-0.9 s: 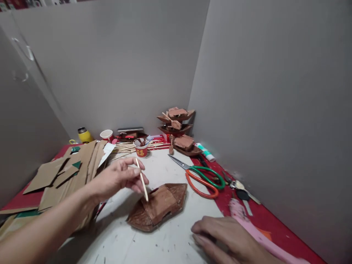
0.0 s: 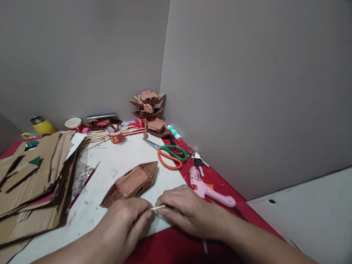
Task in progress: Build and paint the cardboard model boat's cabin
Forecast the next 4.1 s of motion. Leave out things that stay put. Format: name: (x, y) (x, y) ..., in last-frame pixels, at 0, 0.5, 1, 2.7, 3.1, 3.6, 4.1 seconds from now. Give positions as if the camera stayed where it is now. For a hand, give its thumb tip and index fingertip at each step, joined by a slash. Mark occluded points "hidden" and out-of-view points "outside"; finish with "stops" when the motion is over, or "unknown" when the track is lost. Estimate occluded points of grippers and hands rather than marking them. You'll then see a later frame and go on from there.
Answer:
scissors with green and orange handles: (165, 152) (165, 152) (165, 152) (168, 191) (190, 192) (169, 200) hidden
thin wooden stick: (156, 208) (154, 218) (156, 211) (112, 190) (128, 194) (119, 195) (87, 186)
left hand: (151, 212)/(150, 228) (146, 224)/(145, 239) (146, 217)/(149, 230) (108, 181)/(108, 185) (119, 193)/(116, 198) (116, 186)/(121, 193) (81, 186)/(83, 188)
right hand: (159, 211)/(158, 214) (161, 224)/(167, 231) (160, 216)/(161, 220) (166, 223)/(157, 203) (152, 199)/(156, 197) (146, 219)/(148, 205) unknown

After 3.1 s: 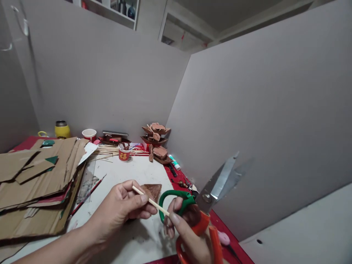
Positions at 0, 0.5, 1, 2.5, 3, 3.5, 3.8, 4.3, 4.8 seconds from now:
brown cardboard model boat: (150, 195) (150, 195) (150, 195) (150, 195) (154, 184) stops
scissors with green and orange handles: (201, 207) (185, 211) hidden (151, 240) (173, 210) (151, 230) (137, 237) stops
thin wooden stick: (151, 201) (148, 198) (136, 182) hidden (137, 189) (117, 210) (120, 219) (123, 223) (123, 230)
left hand: (152, 195)/(144, 201) (149, 190)/(147, 197) (137, 179)/(128, 184) unknown
right hand: (170, 209)/(170, 210) (168, 224)/(163, 217) unknown

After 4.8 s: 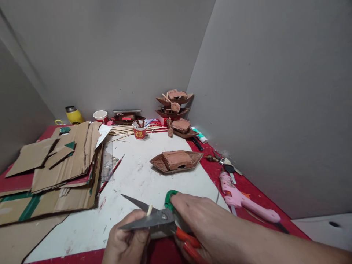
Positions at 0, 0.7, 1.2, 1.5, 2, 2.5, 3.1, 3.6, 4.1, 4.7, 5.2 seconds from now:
scissors with green and orange handles: (168, 219) (178, 206) (189, 216) (181, 216) (177, 213) (170, 214) (172, 217) (167, 220) (208, 190) (220, 151) (209, 149)
thin wooden stick: (149, 212) (157, 221) (138, 203) (135, 200) (141, 200) (147, 205) (153, 212) (156, 224) hidden hidden hidden
left hand: (150, 220)/(152, 227) (156, 218)/(166, 229) (139, 207)/(141, 219) (138, 207)/(138, 216) (142, 210)/(145, 219) (146, 215)/(149, 217) (153, 219)/(155, 227) (158, 224)/(163, 232) (125, 187)/(129, 186) (126, 153)/(124, 152) (134, 155)/(133, 149)
right hand: (184, 235)/(184, 229) (183, 214)/(189, 221) (190, 233)/(199, 237) (189, 236)/(192, 233) (186, 228)/(188, 229) (180, 228)/(183, 227) (185, 231)/(188, 230) (178, 224)/(184, 225) (213, 200)/(212, 197) (228, 156)/(235, 159) (220, 154)/(223, 155)

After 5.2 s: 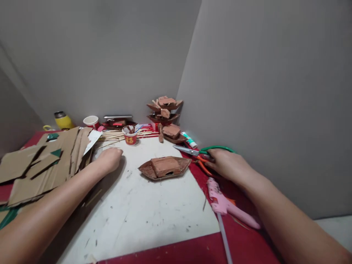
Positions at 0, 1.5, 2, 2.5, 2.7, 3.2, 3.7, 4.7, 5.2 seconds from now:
brown cardboard model boat: (165, 167) (165, 167) (165, 167) (165, 167) (165, 167) (157, 181) (142, 194) stops
scissors with green and orange handles: (198, 155) (186, 152) stops
short wooden peg: hidden (116, 174) (137, 162) (162, 148) (205, 157) (178, 170) (177, 182) (164, 240) hidden
short wooden peg: hidden outside (99, 242) (103, 222) (124, 181) (126, 171) (104, 199) (162, 244) (163, 249)
left hand: (124, 161)/(123, 156) outside (96, 254)/outside (105, 223)/(101, 232) (126, 180)/(124, 186) (132, 169)/(127, 175) (106, 205)/(103, 202) (164, 245)/(164, 236) (167, 261)/(166, 240)
right hand: (206, 160)/(210, 161) (173, 163)/(170, 159) (117, 177)/(118, 171) (162, 152)/(163, 157) (206, 157)/(206, 162) (178, 170)/(179, 176) (177, 183)/(178, 187) (164, 239)/(162, 243) unknown

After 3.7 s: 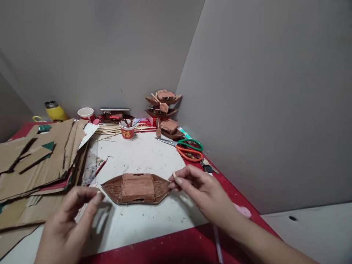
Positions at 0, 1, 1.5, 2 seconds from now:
short wooden peg: (174, 176) (161, 232) hidden hidden
short wooden peg: (100, 194) (158, 236) (159, 240) (135, 217)
left hand: (102, 200)/(99, 197) (161, 237)/(160, 228) (162, 251)/(162, 231) (133, 215)/(137, 216)
right hand: (175, 178)/(175, 182) (161, 232)/(159, 235) unknown

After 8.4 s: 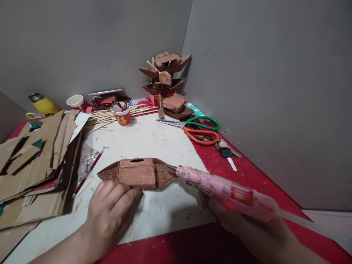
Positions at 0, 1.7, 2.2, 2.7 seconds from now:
pink hot glue gun: (228, 193) hidden hidden (244, 183)
left hand: (131, 197)/(140, 192) (136, 188)/(142, 186) (129, 194)/(133, 183) (100, 172)/(105, 161)

